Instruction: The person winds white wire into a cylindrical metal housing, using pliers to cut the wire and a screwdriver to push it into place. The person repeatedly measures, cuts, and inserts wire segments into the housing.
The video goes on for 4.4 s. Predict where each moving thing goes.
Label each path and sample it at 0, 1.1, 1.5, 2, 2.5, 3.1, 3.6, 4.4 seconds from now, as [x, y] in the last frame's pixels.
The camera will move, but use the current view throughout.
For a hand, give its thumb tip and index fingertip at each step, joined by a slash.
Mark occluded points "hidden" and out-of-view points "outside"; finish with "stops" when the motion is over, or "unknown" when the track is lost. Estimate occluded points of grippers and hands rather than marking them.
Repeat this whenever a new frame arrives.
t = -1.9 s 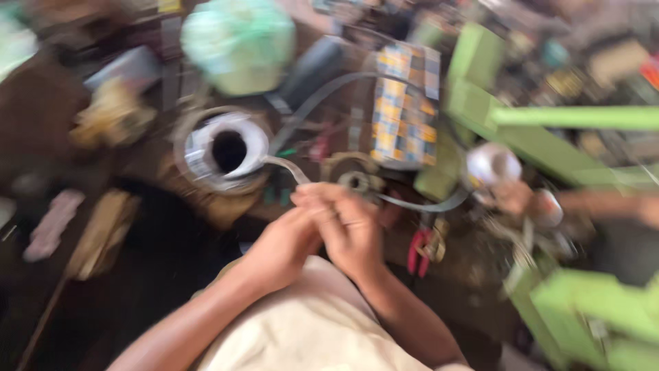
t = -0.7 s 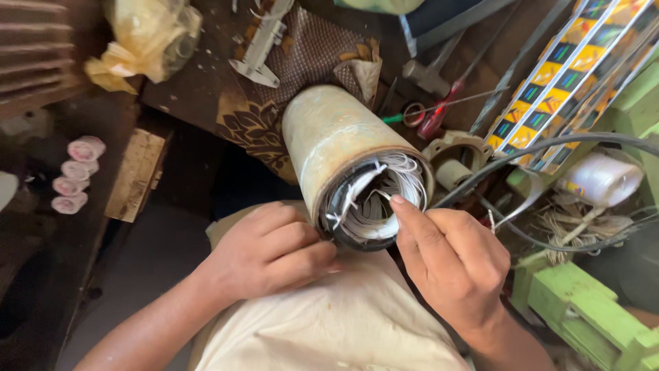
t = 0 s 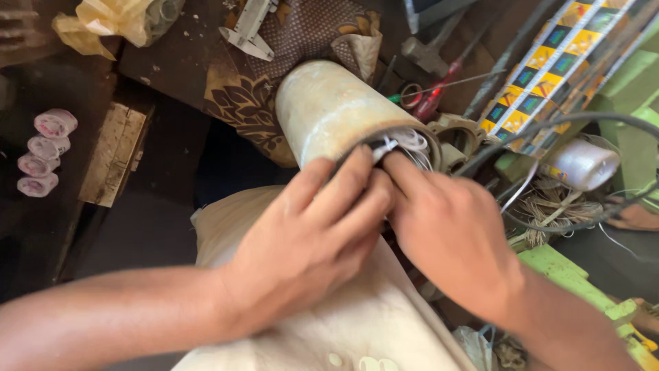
cylindrical metal housing with white windings: [345, 122] [373, 170] [373, 170] [380, 174] [374, 169] [377, 175] [379, 175] [373, 178]
thin white binding strip: [520, 188] [312, 276] [277, 301] [129, 196] [179, 128] [176, 110] [170, 121] [206, 117]
green-handled screwdriver: [404, 96] [404, 96] [464, 89] [564, 333] [493, 350] [493, 309] [496, 360] [502, 252]
left hand: [352, 240]/[363, 201] [293, 276]/[289, 270] [255, 293]/[238, 299] [404, 179]/[404, 150] [404, 160]/[408, 137] [395, 163]/[402, 140] [400, 163]/[404, 139] [432, 151]/[398, 137]
right hand: [398, 194]/[393, 181] [457, 243]/[453, 248] [416, 115]/[409, 105] outside outside/[496, 370] [495, 360]/[474, 301] outside/[482, 357] [524, 330]/[469, 265]

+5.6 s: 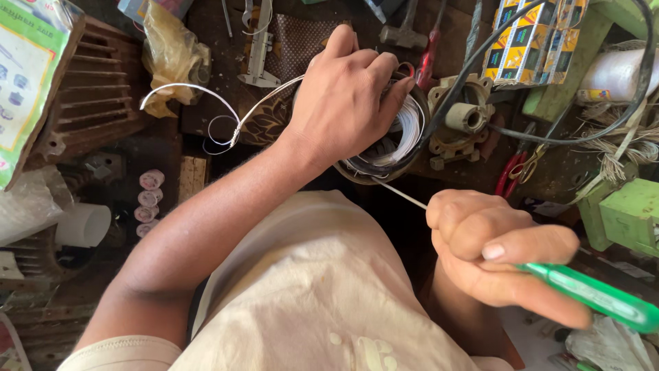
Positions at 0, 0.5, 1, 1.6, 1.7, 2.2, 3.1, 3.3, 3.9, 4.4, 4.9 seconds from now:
cylindrical metal housing with white windings: [386, 136] [388, 137] [386, 136] [385, 135] [383, 135] [383, 135] [377, 141] [384, 132] [378, 125] stops
thin white binding strip: [240, 124] [240, 124] [240, 124] [237, 121] [237, 122] [236, 124] [232, 120] [237, 121] [222, 219] [368, 269] [438, 206]
green-handled screwdriver: [546, 273] [542, 251] [496, 251] [514, 229] [525, 219] [534, 218] [486, 125] [499, 215] outside [412, 62] [412, 62]
left hand: [408, 82]/[379, 85] [409, 83]/[379, 85] [409, 83]/[380, 86] [407, 84]/[380, 84] [407, 82]/[380, 84] [407, 81]/[381, 85] [407, 80]/[381, 84] [408, 79]/[384, 83] [378, 106]/[357, 81] [316, 245]/[351, 231] [424, 218]/[431, 226]
right hand: [597, 320]/[513, 251] [606, 300]/[490, 238] [506, 274]/[432, 226] [561, 268]/[461, 212] [569, 257]/[467, 205] [597, 249]/[484, 201] [518, 174]/[432, 162] [534, 250]/[445, 203] outside/[605, 218] [465, 153]/[457, 146] [465, 203]/[470, 199]

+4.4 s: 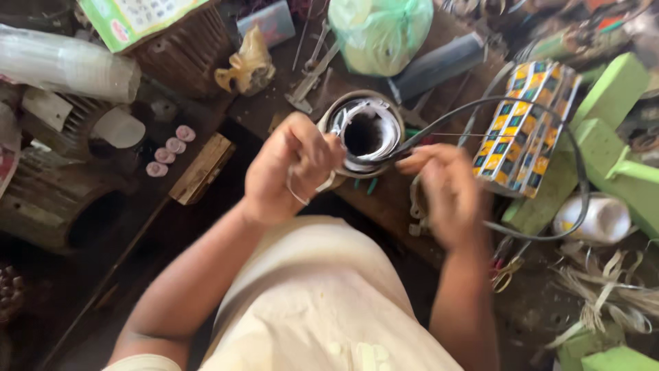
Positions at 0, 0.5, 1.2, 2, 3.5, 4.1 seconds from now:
cylindrical metal housing with white windings: [362, 134] [362, 134] [362, 134] [347, 119] [341, 118] [336, 118]
thin white binding strip: [309, 194] [387, 201] [393, 198] [448, 129] [430, 113] [405, 196]
left hand: [279, 139]/[308, 160] [372, 204]/[378, 224] [374, 190]/[381, 213] [334, 165]/[323, 155] [336, 156]/[324, 153] [347, 173]/[337, 155]
right hand: [421, 174]/[416, 167] [410, 211]/[412, 199] [408, 216]/[414, 205] [407, 159]/[402, 133] [380, 155]/[375, 147] [382, 159]/[383, 159]

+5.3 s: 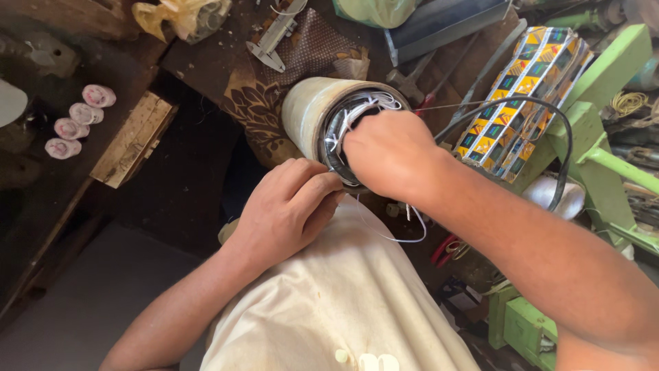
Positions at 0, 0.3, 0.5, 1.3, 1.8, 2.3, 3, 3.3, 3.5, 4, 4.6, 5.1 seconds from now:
cylindrical metal housing with white windings: [332, 122] [338, 122] [341, 124] [331, 122] [330, 123] [331, 119] [333, 110] [343, 111] [349, 116] [361, 134] stops
thin white binding strip: [417, 232] [411, 224] [420, 224] [403, 244] [406, 232] [421, 229] [392, 223] [396, 209] [390, 211] [447, 134] [430, 191] [417, 237]
left hand: [339, 198]/[340, 183] [340, 198]/[339, 181] [339, 198]/[340, 183] [341, 199]/[341, 182] [338, 209]/[349, 186] [352, 192]/[348, 187] [361, 190]/[365, 174] [348, 193]/[367, 178] [350, 199]/[374, 179] [366, 211]/[373, 196] [502, 333]/[531, 357] [379, 213]/[368, 204]
right hand: [365, 156]/[368, 156] [391, 155]/[369, 148] [399, 155]/[377, 149] [369, 160]/[373, 163] [388, 157]/[364, 156] [385, 147]/[365, 147] [378, 130]/[364, 125] [384, 133]/[370, 125] [368, 132]/[364, 129] [360, 188]/[358, 179] [406, 236]/[409, 230] [514, 241]/[498, 224]

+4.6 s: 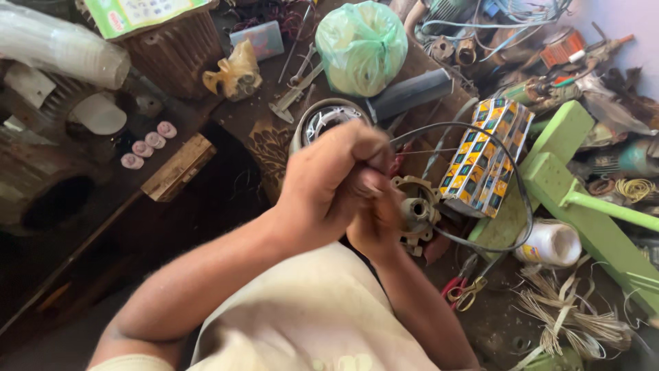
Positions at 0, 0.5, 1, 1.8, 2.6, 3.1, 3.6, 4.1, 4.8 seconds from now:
cylindrical metal housing with white windings: [329, 122] [329, 122] [329, 122] [329, 122] [327, 133] [320, 124] [319, 126] [321, 133] [320, 145]
thin white binding strip: [378, 161] [369, 193] [348, 227] [385, 198] [382, 144] [342, 180] [343, 179] [339, 181] [361, 192]
left hand: [382, 167]/[386, 155] [342, 180]/[330, 165] [315, 196]/[315, 170] [354, 201]/[332, 203] [323, 186]/[304, 181] [325, 188]/[294, 188] [325, 185]/[293, 184] [323, 183]/[297, 183] [319, 201]/[331, 177]
right hand: [357, 186]/[358, 178] [441, 188]/[426, 175] [448, 216]/[434, 199] [432, 220]/[427, 205] [406, 175]/[408, 153] [361, 174]/[356, 150] [361, 176]/[353, 152] [352, 159]/[349, 151] [359, 161]/[358, 166]

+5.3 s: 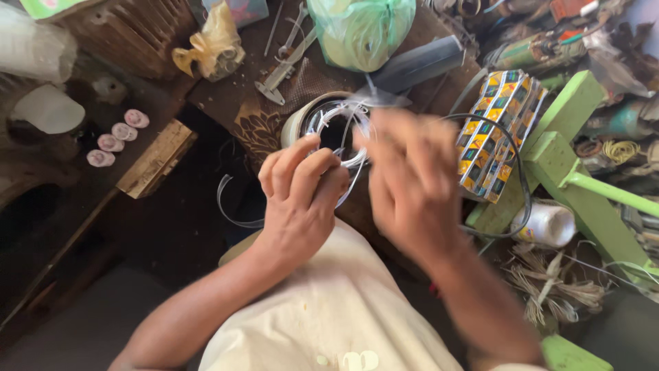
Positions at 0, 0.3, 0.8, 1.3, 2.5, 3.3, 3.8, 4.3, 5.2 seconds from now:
thin white binding strip: [352, 180] [363, 223] [345, 183] [354, 189] [381, 222] [375, 203] [355, 188] [315, 183] [295, 165]
left hand: [339, 185]/[344, 177] [384, 292]/[385, 291] [336, 206]/[330, 189] [343, 188]/[343, 175] [353, 88]/[350, 97] [210, 233]/[222, 228] [355, 243]/[353, 232] [315, 201]/[309, 195] [189, 126]/[169, 134]
right hand: [370, 164]/[357, 144] [364, 261]/[370, 257] [320, 350]/[314, 345] [326, 188]/[318, 165] [474, 263]/[451, 285] [415, 277]/[416, 269] [365, 251]/[356, 235] [343, 158]/[351, 134] [428, 172]/[416, 172]

